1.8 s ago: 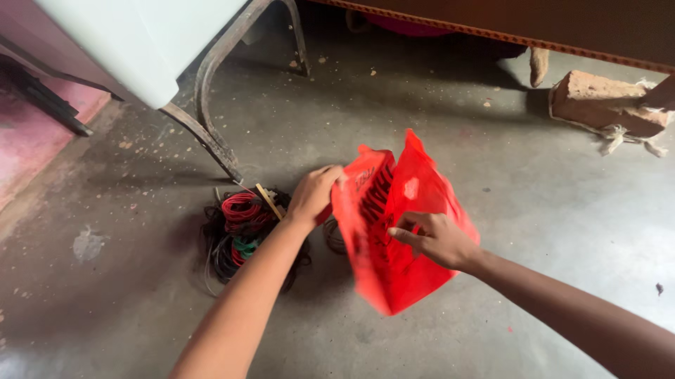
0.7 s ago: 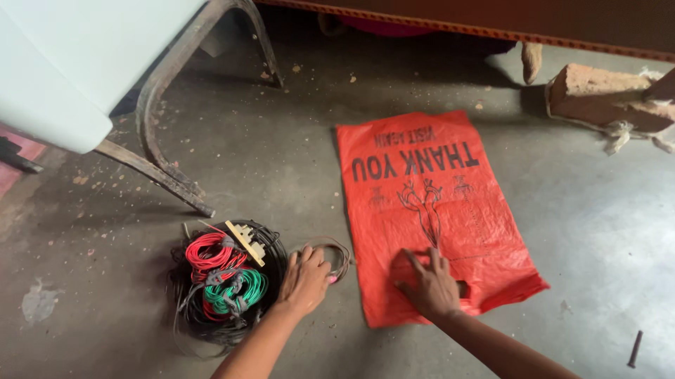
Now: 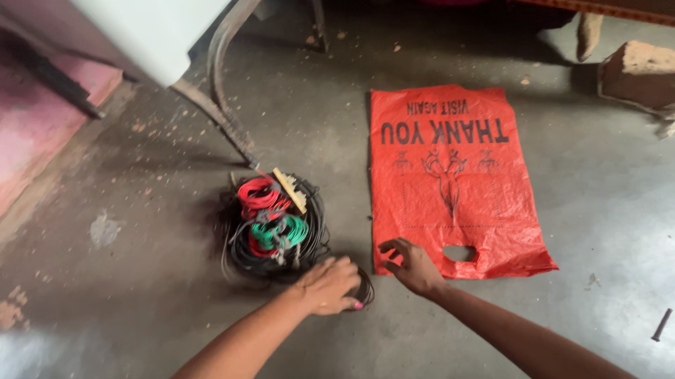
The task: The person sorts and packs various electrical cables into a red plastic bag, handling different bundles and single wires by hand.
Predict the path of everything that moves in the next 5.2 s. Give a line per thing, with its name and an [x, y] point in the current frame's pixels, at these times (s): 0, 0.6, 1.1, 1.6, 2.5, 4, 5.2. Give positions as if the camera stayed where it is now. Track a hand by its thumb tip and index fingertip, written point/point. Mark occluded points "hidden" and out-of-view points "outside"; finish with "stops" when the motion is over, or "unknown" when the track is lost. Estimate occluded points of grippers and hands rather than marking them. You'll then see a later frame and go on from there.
small brown wire coil: [356, 288] [354, 284] [374, 298] stops
large black cable coil with socket board: [274, 232] [274, 232] [288, 234] [352, 221] [358, 225] [355, 220] [513, 241]
red wire coil with white tie: [264, 245] [264, 245] [264, 245] [340, 229] [341, 225] [284, 309] [284, 309]
green wire coil: [280, 232] [292, 231] [271, 208] [328, 203] [303, 199] [259, 254] [259, 254]
red wire coil with grey tie: [259, 195] [256, 195] [242, 184] [292, 177] [258, 173] [223, 242] [223, 242]
red-black twisted cable with plug and bulb holder: hidden hidden [262, 182] [308, 178] [284, 177] [244, 236] [244, 236]
left hand: [356, 305]/[353, 288] [290, 256]/[262, 211] [255, 205]/[244, 186] [312, 202]/[292, 183] [290, 203]/[274, 186] [323, 227]/[297, 211] [481, 199]/[460, 185]
right hand: [385, 263]/[382, 248] [351, 256]/[354, 248] [317, 235]/[329, 235] [389, 213]/[391, 210] [329, 260]/[343, 220] [387, 225]/[420, 204] [568, 251]/[540, 242]

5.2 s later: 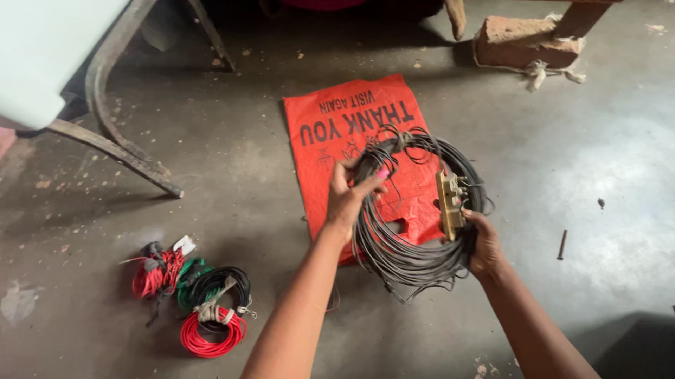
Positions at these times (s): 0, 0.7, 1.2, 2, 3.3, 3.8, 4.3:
red plastic THANK YOU bag: [356, 153] [356, 153] [371, 160] [377, 158] [371, 129] [362, 133] [362, 143]
large black cable coil with socket board: [417, 211] [445, 266] [406, 294] [413, 261] hidden hidden hidden
left hand: [379, 179]/[362, 170] [363, 248]/[365, 236] [364, 182]/[352, 188] [398, 196]/[399, 184] [384, 180]/[361, 193] [288, 198]/[280, 183] [304, 219]/[299, 205]
right hand: [468, 209]/[449, 207] [507, 262]/[470, 248] [473, 278]/[438, 270] [472, 230]/[445, 222] [391, 133]/[387, 120] [361, 153]/[361, 129] [399, 241]/[382, 207]

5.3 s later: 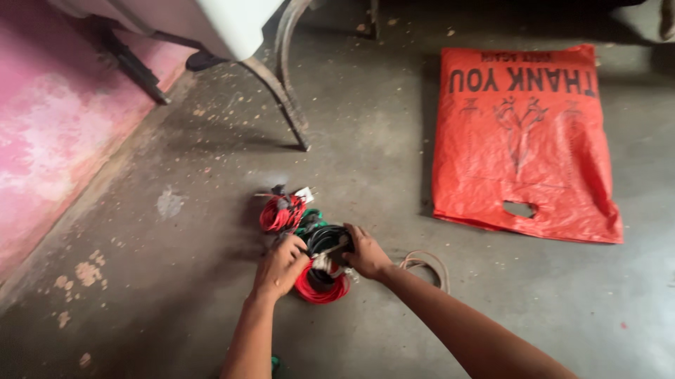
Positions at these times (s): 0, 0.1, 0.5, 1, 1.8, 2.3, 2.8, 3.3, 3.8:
red plastic THANK YOU bag: [522, 145] [522, 145] [522, 145] [522, 145] [522, 145] [547, 107] [561, 86] [523, 116] [514, 134]
red wire coil with white tie: [322, 282] [322, 278] [346, 261] [435, 221] [568, 271] [556, 184] [527, 153] hidden hidden
small black wire coil: [329, 247] [334, 245] [387, 235] [445, 232] [551, 296] [501, 200] [495, 177] hidden hidden
green wire coil: [311, 222] [311, 222] [311, 222] [311, 222] [311, 222] [311, 222] [311, 222] [311, 222] [307, 236]
left hand: [308, 256]/[302, 245] [315, 277]/[302, 256] [336, 252]/[335, 243] [437, 206]/[429, 196] [495, 209]/[495, 202] [550, 134]/[536, 131] [553, 109]/[563, 96] [549, 144]/[528, 143] [300, 223]/[255, 206]
right hand: [346, 253]/[348, 222] [346, 249]/[350, 229] [400, 233]/[389, 226] [472, 210]/[454, 212] [591, 266]/[581, 269] [564, 185]/[548, 180] [545, 137]/[528, 128] [540, 166]/[550, 149] [366, 262]/[369, 237]

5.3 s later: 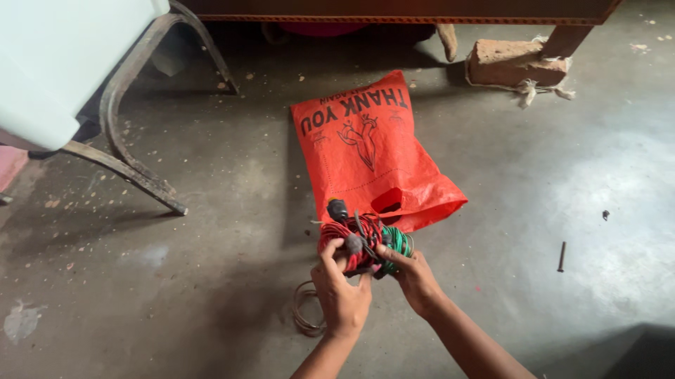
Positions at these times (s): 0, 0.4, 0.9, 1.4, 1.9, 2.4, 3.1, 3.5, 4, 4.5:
red plastic THANK YOU bag: [366, 158] [366, 158] [366, 158] [366, 158] [362, 136] [359, 143] [363, 133] [358, 141] [360, 155] [360, 155]
green wire coil: [392, 249] [429, 253] [425, 255] [432, 249] [373, 189] hidden hidden hidden hidden hidden
red wire coil with grey tie: [342, 244] [362, 287] [351, 267] [409, 244] [373, 174] hidden hidden hidden hidden hidden
red-black twisted cable with plug and bulb holder: [364, 234] [374, 291] [374, 291] [374, 291] [374, 291] [374, 291] [374, 291] [374, 291] [375, 292] [376, 270]
left hand: [373, 268]/[342, 241] [362, 309]/[370, 283] [364, 276]/[349, 255] [371, 236]/[365, 208] [345, 156]/[341, 154] [361, 164]/[351, 170] [330, 111]/[319, 123] [362, 170]/[355, 173] [349, 236]/[337, 225] [378, 255]/[364, 250]
right hand: [386, 247]/[378, 248] [431, 238]/[427, 246] [434, 238]/[425, 245] [424, 238]/[420, 247] [395, 164]/[377, 166] [363, 134]/[356, 142] [357, 152]/[359, 148] [358, 165]/[357, 155] [376, 286]/[401, 245] [381, 264]/[403, 234]

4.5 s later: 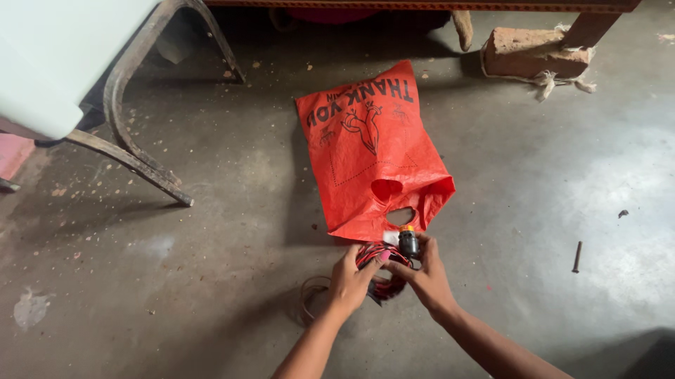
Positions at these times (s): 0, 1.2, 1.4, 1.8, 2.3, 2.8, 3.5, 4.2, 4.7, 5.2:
red plastic THANK YOU bag: [371, 153] [371, 153] [371, 153] [371, 153] [371, 153] [364, 129] [376, 150] [371, 156] stops
small brown wire coil: [316, 300] [316, 300] [316, 300] [316, 300] [316, 300] [316, 300] [316, 300] [316, 300] [315, 310] [290, 271]
red-black twisted cable with plug and bulb holder: [384, 267] [392, 232] [392, 232] [392, 234] [409, 244] [388, 186] hidden hidden hidden hidden
left hand: [387, 254]/[373, 248] [369, 232]/[378, 233] [382, 235]/[382, 237] [387, 247]/[380, 243] [364, 221]/[375, 195] [379, 145]/[368, 149] [380, 192]/[371, 206] [307, 251]/[305, 238] [260, 357]/[236, 347] outside
right hand: [390, 263]/[413, 233] [409, 241]/[393, 246] [403, 249]/[392, 243] [395, 259]/[394, 247] [414, 254]/[411, 248] [384, 181]/[379, 190] [381, 225]/[379, 205] [368, 232]/[364, 212] [310, 350]/[309, 317] [291, 301]/[290, 296]

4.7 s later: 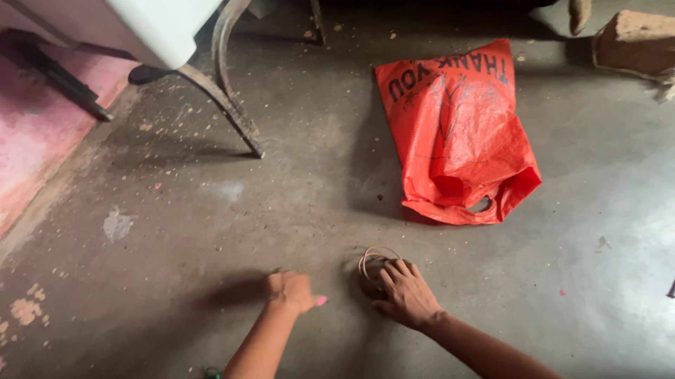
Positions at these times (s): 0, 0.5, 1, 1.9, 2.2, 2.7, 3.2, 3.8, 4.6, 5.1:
red plastic THANK YOU bag: [457, 135] [457, 135] [457, 135] [520, 83] [532, 84] stops
small brown wire coil: [380, 271] [359, 230] [353, 224] stops
tangled green wire with black bulb holder: [212, 374] [253, 370] [404, 208] [432, 176] [438, 167] [440, 166] [465, 192] [435, 198] [444, 183] [455, 192]
left hand: [323, 303]/[300, 289] [276, 339]/[266, 320] [399, 225]/[394, 209] [415, 185]/[407, 183] [437, 195]/[426, 181] [400, 173]/[405, 167] [436, 207]/[425, 195] [402, 202]/[408, 194] [438, 204]/[414, 186] [420, 186]/[434, 203]
right hand: [375, 304]/[378, 274] [360, 256]/[360, 251] [444, 213]/[445, 196] [540, 150]/[535, 134] [451, 196]/[456, 188] [475, 169]/[467, 170] [472, 207]/[476, 202] [486, 198]/[476, 201] [440, 218]/[451, 205] [486, 197]/[476, 195]

